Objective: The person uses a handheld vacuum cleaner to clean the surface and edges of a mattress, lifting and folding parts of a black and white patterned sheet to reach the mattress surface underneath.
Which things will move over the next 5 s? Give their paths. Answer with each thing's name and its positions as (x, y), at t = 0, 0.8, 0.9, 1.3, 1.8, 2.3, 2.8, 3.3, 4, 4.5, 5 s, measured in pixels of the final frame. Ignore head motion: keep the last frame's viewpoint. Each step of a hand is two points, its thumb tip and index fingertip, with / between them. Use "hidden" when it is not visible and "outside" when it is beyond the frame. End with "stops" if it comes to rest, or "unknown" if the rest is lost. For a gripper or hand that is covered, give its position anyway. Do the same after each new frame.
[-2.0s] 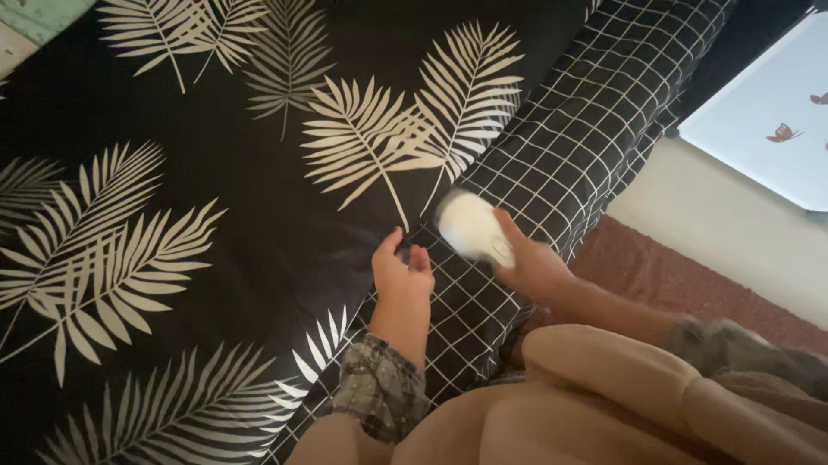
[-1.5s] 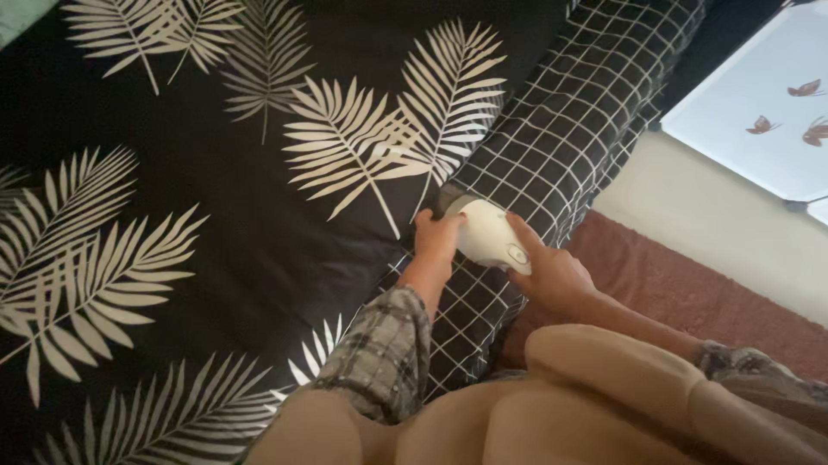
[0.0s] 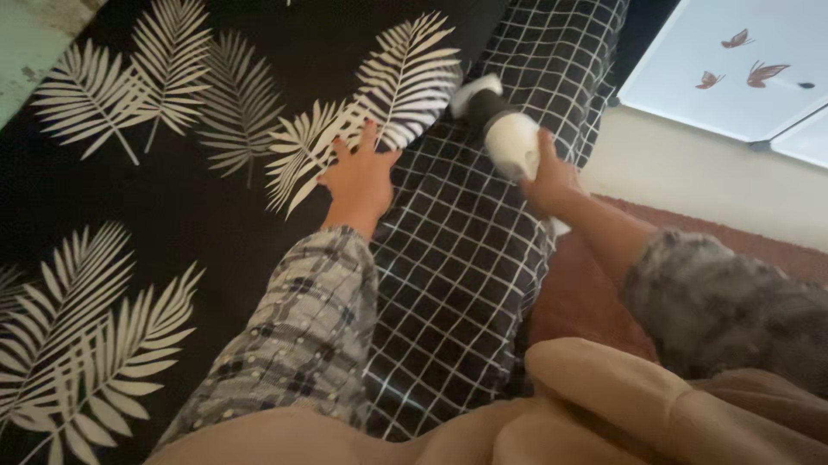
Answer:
white handheld vacuum cleaner: (508, 139) (515, 100) (507, 83) (378, 155) (299, 206) (295, 249) (327, 192) (346, 251) (408, 150) (418, 186) (482, 83)
mattress with black leaf-patterned sheet: (226, 213) (176, 196) (159, 193) (64, 203) (26, 186) (38, 207) (96, 213) (114, 209) (86, 208) (60, 223) (57, 225)
left hand: (374, 179)/(399, 154) (350, 182)/(382, 157) (323, 173)/(358, 144) (179, 138)/(215, 101) (131, 89)/(164, 55) (160, 119)/(189, 86) (245, 165)/(271, 134) (273, 185)/(304, 162) (225, 160)/(255, 131) (154, 157)/(189, 127) (164, 168)/(198, 143)
right hand: (523, 180)/(546, 124) (520, 135)/(537, 82) (518, 120)/(532, 72) (416, 190)/(412, 130) (341, 236)/(321, 173) (326, 287)/(320, 215) (345, 229)/(358, 167) (381, 292)/(375, 224) (427, 185)/(444, 130) (425, 221)/(456, 163) (478, 119)/(516, 65)

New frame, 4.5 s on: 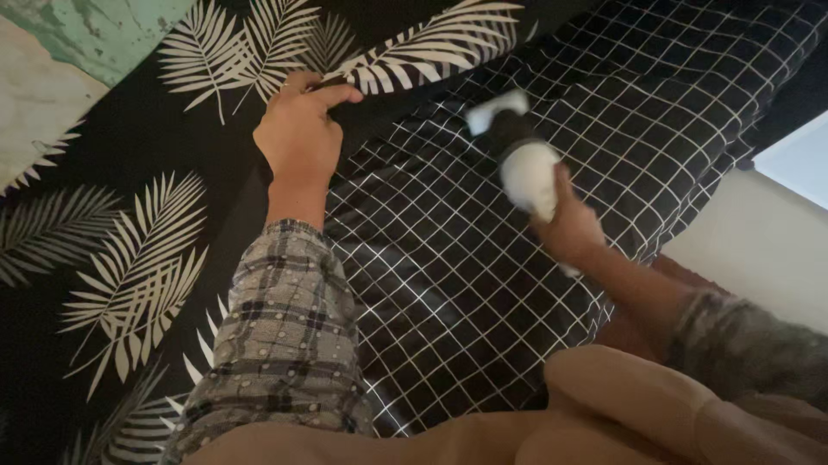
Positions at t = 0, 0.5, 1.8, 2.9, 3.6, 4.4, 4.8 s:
white handheld vacuum cleaner: (528, 172) (607, 77) (469, 164) (458, 210) (494, 200) (451, 174) (447, 186)
mattress with black leaf-patterned sheet: (239, 168) (238, 169) (260, 165) (262, 166) (279, 161) (271, 144) (260, 141)
left hand: (322, 119)/(353, 96) (327, 129)/(358, 110) (375, 149)/(402, 133) (400, 178)/(420, 170) (449, 241)/(450, 227) (346, 141)/(364, 133) (328, 127)/(344, 119)
right hand: (530, 206)/(570, 153) (598, 112)/(646, 61) (492, 201)/(499, 143) (492, 250)/(489, 186) (480, 191)/(490, 195) (458, 183)/(472, 150) (457, 192)/(463, 160)

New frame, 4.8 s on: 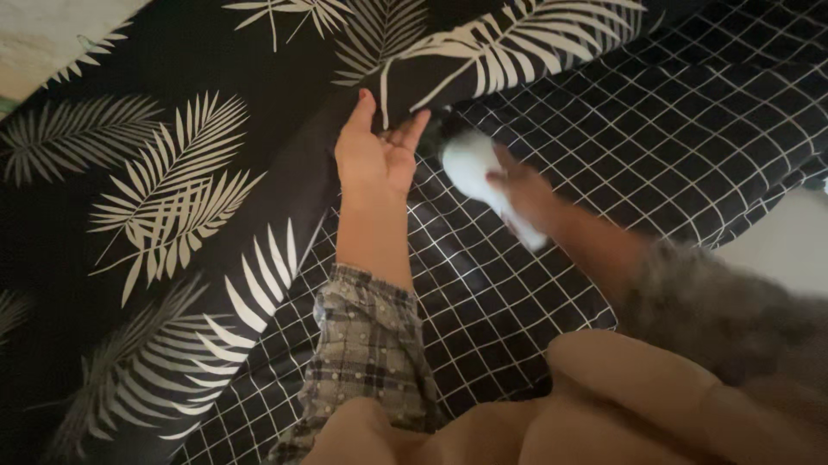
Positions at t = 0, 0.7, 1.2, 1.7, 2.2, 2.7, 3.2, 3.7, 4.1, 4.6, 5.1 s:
white handheld vacuum cleaner: (475, 167) (485, 191) (458, 168) (443, 174) (547, 152) (712, 95) (656, 168) (508, 218) (485, 259) (477, 243) (603, 152)
mattress with black leaf-patterned sheet: (291, 110) (306, 118) (307, 117) (308, 110) (285, 132) (287, 135) (298, 141) (293, 138) (290, 138) (294, 131) (292, 141)
left hand: (363, 97)/(378, 91) (392, 126)/(407, 122) (390, 117)/(404, 135) (389, 89)/(397, 130) (347, 124)/(358, 165) (342, 134)/(359, 154) (362, 140)/(378, 172) (370, 148)/(385, 179) (379, 162)/(393, 210) (406, 167)/(404, 217) (391, 173)/(396, 215)
right hand: (486, 173)/(493, 141) (510, 203)/(512, 173) (471, 209)/(489, 145) (463, 211)/(471, 148) (562, 190)/(590, 137) (693, 132)/(752, 102) (650, 213)/(715, 166) (536, 269)/(553, 203) (533, 309)/(531, 240) (519, 285)/(510, 219) (621, 195)/(656, 142)

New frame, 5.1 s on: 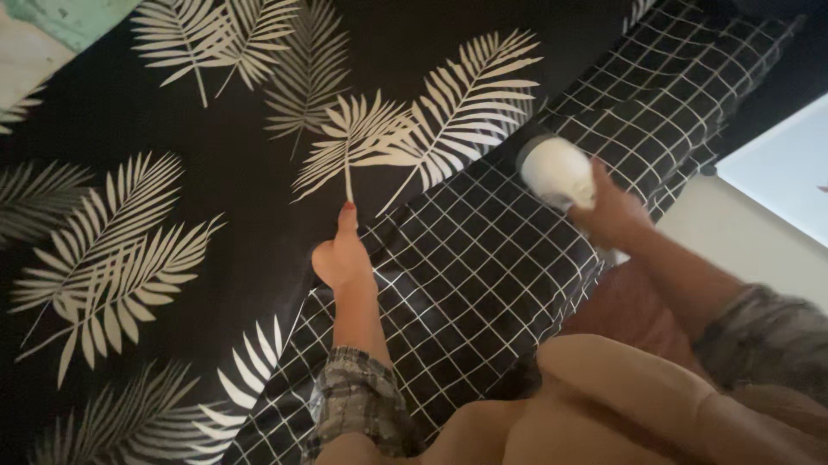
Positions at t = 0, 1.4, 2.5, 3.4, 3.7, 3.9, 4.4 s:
white handheld vacuum cleaner: (555, 171) (466, 234) (388, 289) (296, 389) (269, 387) (239, 372) (272, 383)
mattress with black leaf-patterned sheet: (246, 174) (248, 173) (231, 206) (108, 222) (146, 220) (159, 229) (199, 250)
left hand: (350, 202)/(359, 243) (356, 204)/(364, 256) (217, 347)/(230, 328) (65, 259)/(91, 271) (69, 269)/(108, 281) (110, 288)/(133, 288) (222, 336)/(242, 338)
right hand: (574, 212)/(602, 160) (490, 277)/(501, 214) (408, 317)/(408, 255) (344, 423)/(324, 344) (322, 412)/(295, 348) (278, 396)/(265, 336) (290, 404)/(293, 360)

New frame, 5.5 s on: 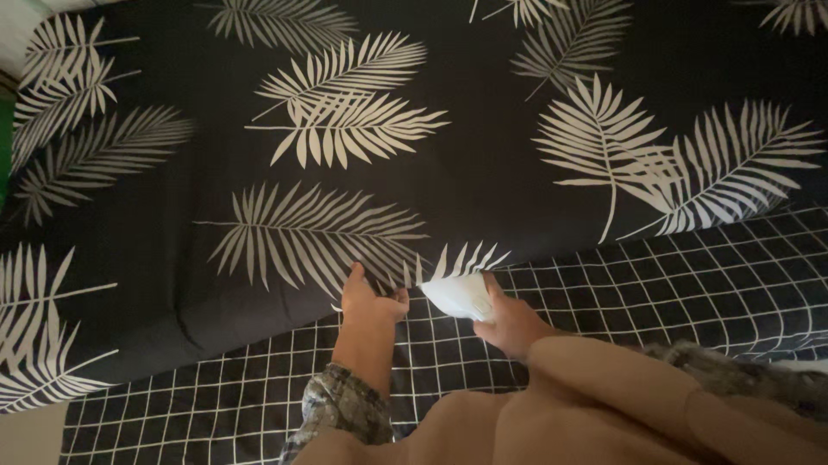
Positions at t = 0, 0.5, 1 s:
white handheld vacuum cleaner: (459, 296) (447, 274) (472, 267)
mattress with black leaf-patterned sheet: (453, 155) (463, 148) (464, 132)
left hand: (354, 263)/(373, 267) (349, 244)/(367, 248) (349, 209)/(361, 215)
right hand: (477, 323)/(484, 267) (460, 292)/(457, 284) (495, 300)/(505, 266)

